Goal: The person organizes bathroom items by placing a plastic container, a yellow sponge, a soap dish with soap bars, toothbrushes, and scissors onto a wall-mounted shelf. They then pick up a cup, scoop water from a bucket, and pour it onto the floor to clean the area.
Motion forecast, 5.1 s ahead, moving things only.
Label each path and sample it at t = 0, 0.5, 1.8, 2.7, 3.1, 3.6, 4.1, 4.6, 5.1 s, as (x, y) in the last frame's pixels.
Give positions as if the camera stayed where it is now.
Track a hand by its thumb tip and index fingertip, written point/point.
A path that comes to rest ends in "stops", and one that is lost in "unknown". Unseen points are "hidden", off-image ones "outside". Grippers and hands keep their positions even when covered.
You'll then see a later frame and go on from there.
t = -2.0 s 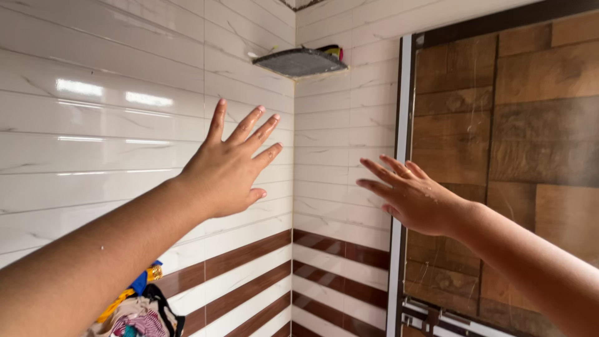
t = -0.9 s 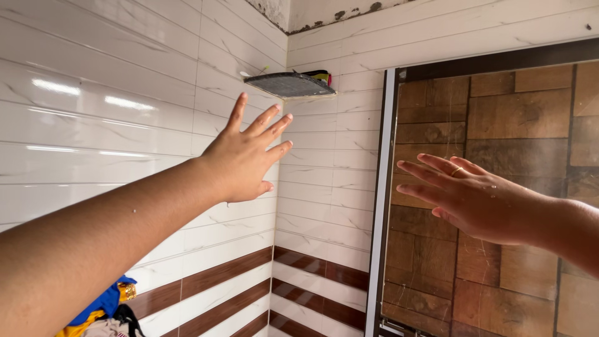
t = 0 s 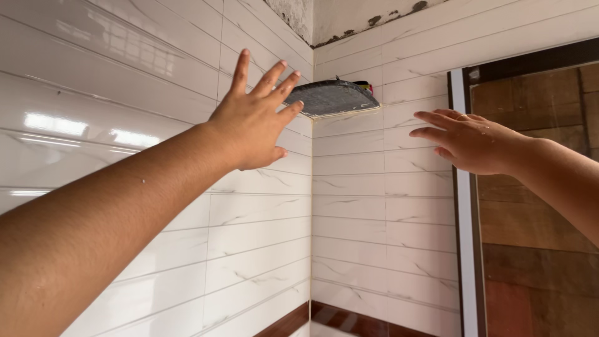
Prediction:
left hand: (283, 154)/(298, 105) (279, 124)/(289, 85) (324, 99)/(328, 70) (330, 102)/(331, 72) (329, 103)/(331, 72) (321, 132)/(329, 97) (377, 179)/(381, 143) (363, 241)/(374, 192) (356, 301)/(392, 269)
right hand: (435, 150)/(409, 133) (399, 126)/(386, 111) (363, 58)/(357, 53) (356, 89)/(346, 82) (357, 97)/(354, 70) (381, 108)/(364, 85) (420, 157)/(397, 143) (479, 214)/(437, 201) outside/(585, 332)

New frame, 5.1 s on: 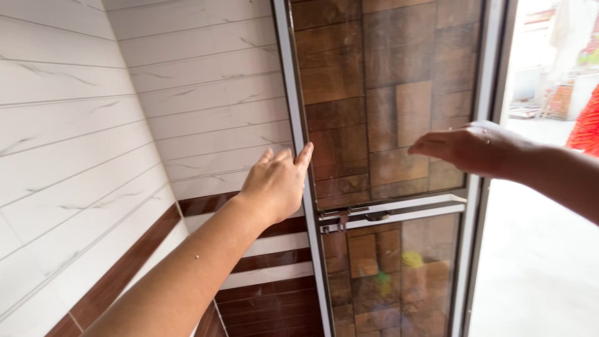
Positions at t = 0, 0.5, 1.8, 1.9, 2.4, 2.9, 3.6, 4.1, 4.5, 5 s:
left hand: (289, 181)/(308, 147) (351, 218)/(299, 188) (278, 238)/(264, 175) (270, 227)/(254, 164) (162, 59)/outside outside outside outside outside outside
right hand: (441, 150)/(406, 145) (468, 182)/(472, 161) (413, 191)/(395, 185) (400, 182)/(383, 174) (301, 40)/(286, 36) outside outside outside outside outside

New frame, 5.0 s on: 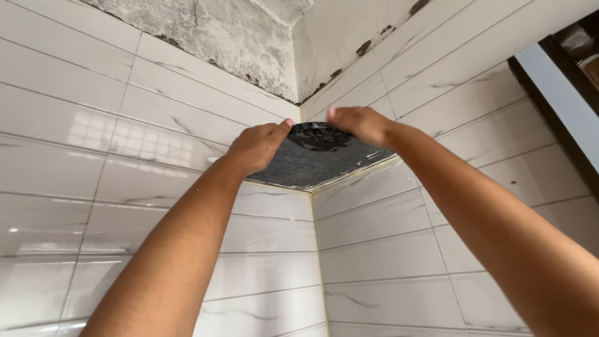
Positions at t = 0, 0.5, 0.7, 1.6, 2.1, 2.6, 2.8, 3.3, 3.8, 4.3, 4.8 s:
red-handled scissors: hidden hidden hidden hidden hidden (428, 149) (482, 208) stops
black razor with grey head: hidden hidden hidden (397, 124) (404, 118) (412, 111) (426, 112) (451, 146) (375, 148) (305, 153) (215, 149)
red and white toothbrush: (224, 151) (224, 151) (224, 151) (224, 151) (224, 151) (224, 151) (224, 151) (224, 151) (224, 151) (224, 151) (198, 140)
left hand: (289, 122)/(281, 142) (298, 140)/(280, 124) (298, 155)/(280, 114) (372, 181)/(377, 135) (394, 172)/(398, 126) (418, 154)/(409, 149) (431, 156)/(419, 159) (460, 149)/(427, 128) (380, 152)/(376, 157) (312, 143)/(306, 141) (215, 154)/(219, 140)
right hand: (328, 113)/(325, 128) (332, 106)/(344, 118) (341, 108)/(354, 117) (410, 111)/(396, 107) (416, 117)/(409, 111) (438, 101)/(432, 95) (447, 99)/(441, 93) (450, 126)/(443, 128) (395, 110)/(394, 112) (361, 100)/(369, 104) (290, 100)/(298, 106)

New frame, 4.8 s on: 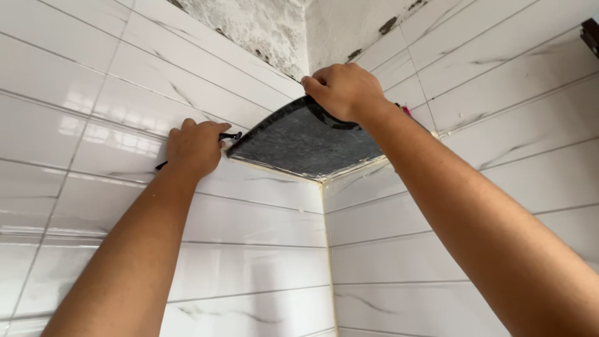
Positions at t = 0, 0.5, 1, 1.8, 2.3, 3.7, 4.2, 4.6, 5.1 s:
black razor with grey head: (221, 138) (101, 106) (83, 129) (118, 287) hidden hidden hidden hidden hidden
red and white toothbrush: (199, 124) (168, 113) (127, 210) outside hidden hidden hidden hidden hidden
left hand: (221, 143)/(226, 128) (115, 99)/(119, 104) (90, 128)/(88, 115) (137, 269)/(156, 255) unknown
right hand: (307, 81)/(315, 90) (261, 114)/(266, 95) (219, 168)/(242, 144) (199, 321)/(180, 311) unknown

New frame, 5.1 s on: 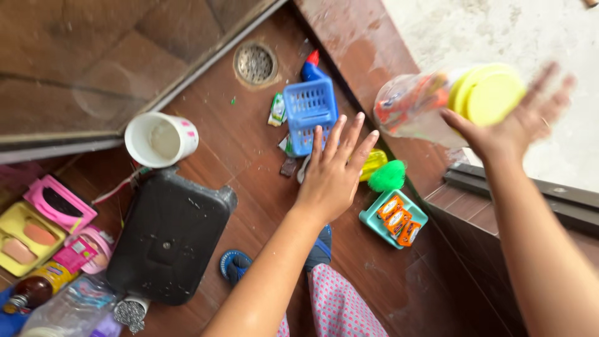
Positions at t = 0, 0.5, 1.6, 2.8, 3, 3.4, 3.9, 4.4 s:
left hand: (354, 171)/(370, 134) (293, 276)/(281, 231) unknown
right hand: (447, 122)/(540, 73) (465, 131)/(531, 59) unknown

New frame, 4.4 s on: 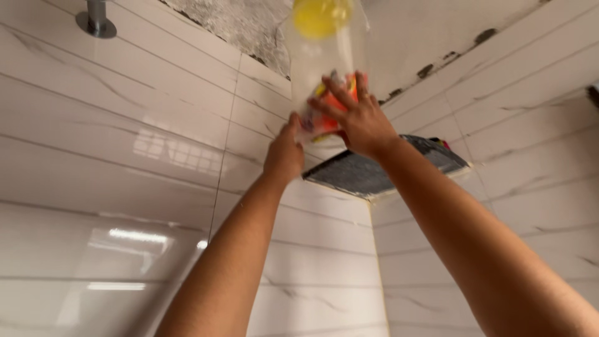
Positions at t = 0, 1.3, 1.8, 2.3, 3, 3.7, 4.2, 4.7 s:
clear plastic jar with yellow lid: (328, 70) (360, 82) hidden hidden hidden hidden hidden hidden
left hand: (298, 140)/(292, 109) (322, 246)/(324, 213) outside unknown
right hand: (335, 134)/(310, 98) (369, 250)/(345, 204) unknown

